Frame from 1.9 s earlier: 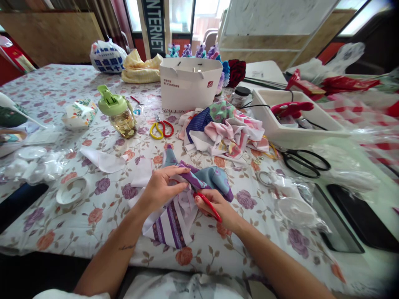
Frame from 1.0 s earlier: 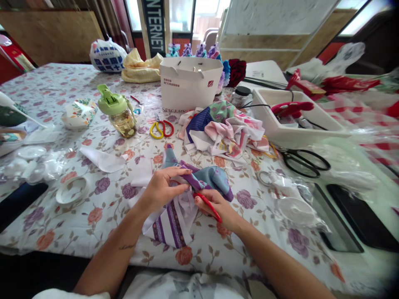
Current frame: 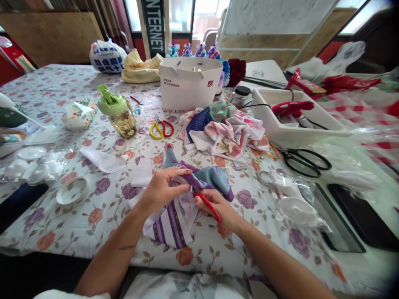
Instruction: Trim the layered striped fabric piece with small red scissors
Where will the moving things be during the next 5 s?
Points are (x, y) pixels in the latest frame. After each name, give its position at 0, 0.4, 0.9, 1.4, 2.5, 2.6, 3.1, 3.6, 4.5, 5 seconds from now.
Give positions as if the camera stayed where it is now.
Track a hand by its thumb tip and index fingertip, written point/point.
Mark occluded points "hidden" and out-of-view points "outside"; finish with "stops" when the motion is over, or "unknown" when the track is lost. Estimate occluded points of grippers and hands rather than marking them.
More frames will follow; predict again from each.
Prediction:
small red scissors: (204, 199) (204, 200) (204, 200) (204, 198) (206, 200) (206, 200) (205, 201) (205, 201) (205, 201) (217, 193)
left hand: (190, 186)/(193, 172) (191, 187)/(194, 173) (192, 186)/(193, 172) (188, 182)/(192, 171) (191, 188)/(193, 175) (191, 188)/(193, 175) (191, 189)/(192, 175) (191, 189)/(193, 176) (191, 189)/(193, 176) (184, 178)/(183, 164)
right hand: (191, 198)/(207, 208) (191, 199)/(207, 209) (191, 198)/(207, 210) (191, 198)/(208, 207) (194, 201)/(208, 213) (194, 201)/(208, 213) (193, 203)/(209, 210) (192, 202)/(209, 210) (192, 203)/(208, 211) (216, 189)/(220, 202)

